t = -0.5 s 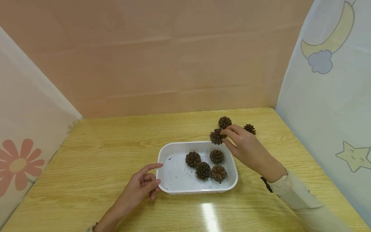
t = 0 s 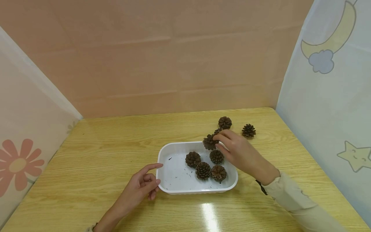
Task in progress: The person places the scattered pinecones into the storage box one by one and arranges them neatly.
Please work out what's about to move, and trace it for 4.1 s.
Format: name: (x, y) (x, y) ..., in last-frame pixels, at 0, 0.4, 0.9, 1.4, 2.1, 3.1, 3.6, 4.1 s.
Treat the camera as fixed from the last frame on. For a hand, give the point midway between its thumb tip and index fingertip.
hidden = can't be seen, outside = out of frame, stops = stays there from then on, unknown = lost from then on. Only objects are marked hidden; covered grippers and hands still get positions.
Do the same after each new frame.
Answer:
spiky dark pinecone: (210, 142) (207, 146) (205, 151) (205, 155) stops
right hand: (218, 144) (214, 148) (211, 152) (213, 154) (216, 148) (224, 134) stops

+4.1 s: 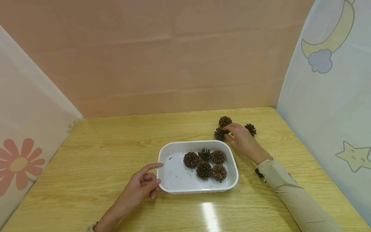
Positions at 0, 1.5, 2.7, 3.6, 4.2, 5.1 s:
brown pinecone: (220, 134) (215, 133) (202, 151) (191, 174) (192, 177) (191, 180)
right hand: (228, 133) (223, 134) (209, 154) (199, 176) (199, 178) (202, 172)

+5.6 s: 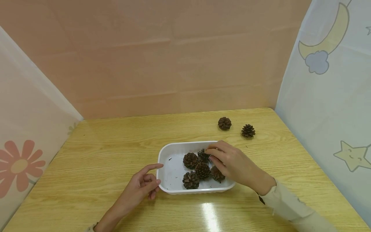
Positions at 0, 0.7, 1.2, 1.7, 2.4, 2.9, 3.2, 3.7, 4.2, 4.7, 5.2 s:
dark open-scaled pinecone: (248, 131) (248, 131) (248, 131) (248, 131) (248, 131) (248, 131) (247, 130) (243, 129) (239, 127) (233, 128) (220, 135)
right hand: (212, 158) (229, 138) (243, 126) (250, 126) (252, 129) (252, 130) (252, 129) (247, 128) (244, 126) (238, 128) (225, 137)

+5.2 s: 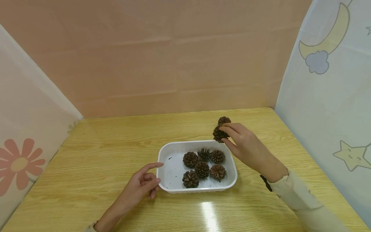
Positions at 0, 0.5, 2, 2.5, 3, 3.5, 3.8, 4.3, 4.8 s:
dark open-scaled pinecone: (220, 133) (205, 144) (174, 170) (174, 173) stops
right hand: (225, 136) (209, 148) (177, 174) (176, 175) (178, 177) (186, 171) (194, 159) (211, 137) unknown

